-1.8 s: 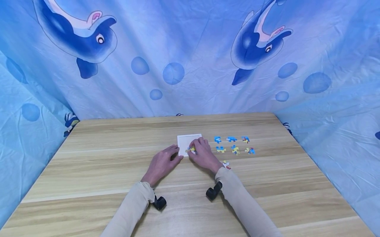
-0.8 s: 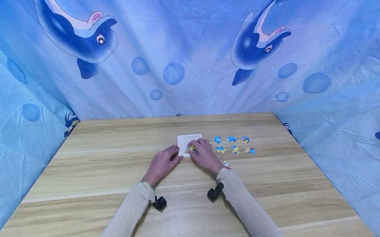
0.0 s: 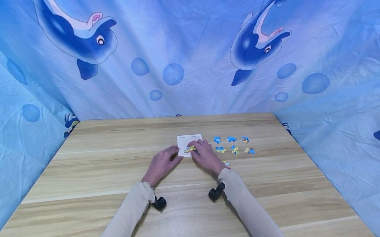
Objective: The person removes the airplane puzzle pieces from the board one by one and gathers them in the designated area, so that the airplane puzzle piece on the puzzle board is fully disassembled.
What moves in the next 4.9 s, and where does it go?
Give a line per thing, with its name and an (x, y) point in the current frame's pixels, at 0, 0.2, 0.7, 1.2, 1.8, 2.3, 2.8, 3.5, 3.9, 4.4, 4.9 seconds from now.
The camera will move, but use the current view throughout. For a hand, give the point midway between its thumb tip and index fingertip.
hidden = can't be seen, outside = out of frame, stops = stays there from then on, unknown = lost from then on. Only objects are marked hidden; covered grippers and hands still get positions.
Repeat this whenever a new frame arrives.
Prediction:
yellow and white puzzle piece: (191, 149) (191, 149) (193, 150) (201, 150) (210, 152) (217, 154) (226, 156) (239, 160) (241, 162) stops
right hand: (185, 150) (186, 150) (189, 151) (198, 151) (206, 153) (214, 155) (223, 157) (237, 159) (238, 162) stops

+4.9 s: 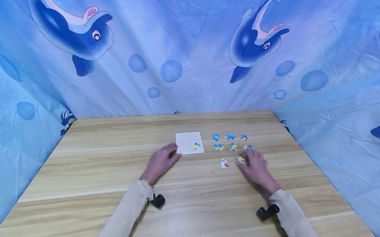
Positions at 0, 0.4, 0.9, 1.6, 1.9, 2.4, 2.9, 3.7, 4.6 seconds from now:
right hand: (236, 160) (236, 162) (237, 152) (218, 147) (211, 147) (202, 146) (196, 146) (192, 147) (193, 146)

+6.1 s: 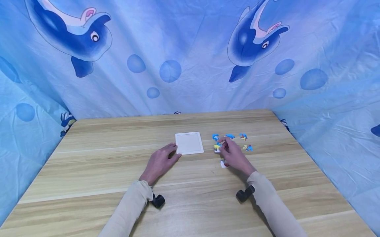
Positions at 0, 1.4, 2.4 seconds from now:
blue and yellow corner puzzle piece: (217, 149) (247, 154) (251, 159)
right hand: (216, 147) (247, 153) (251, 157)

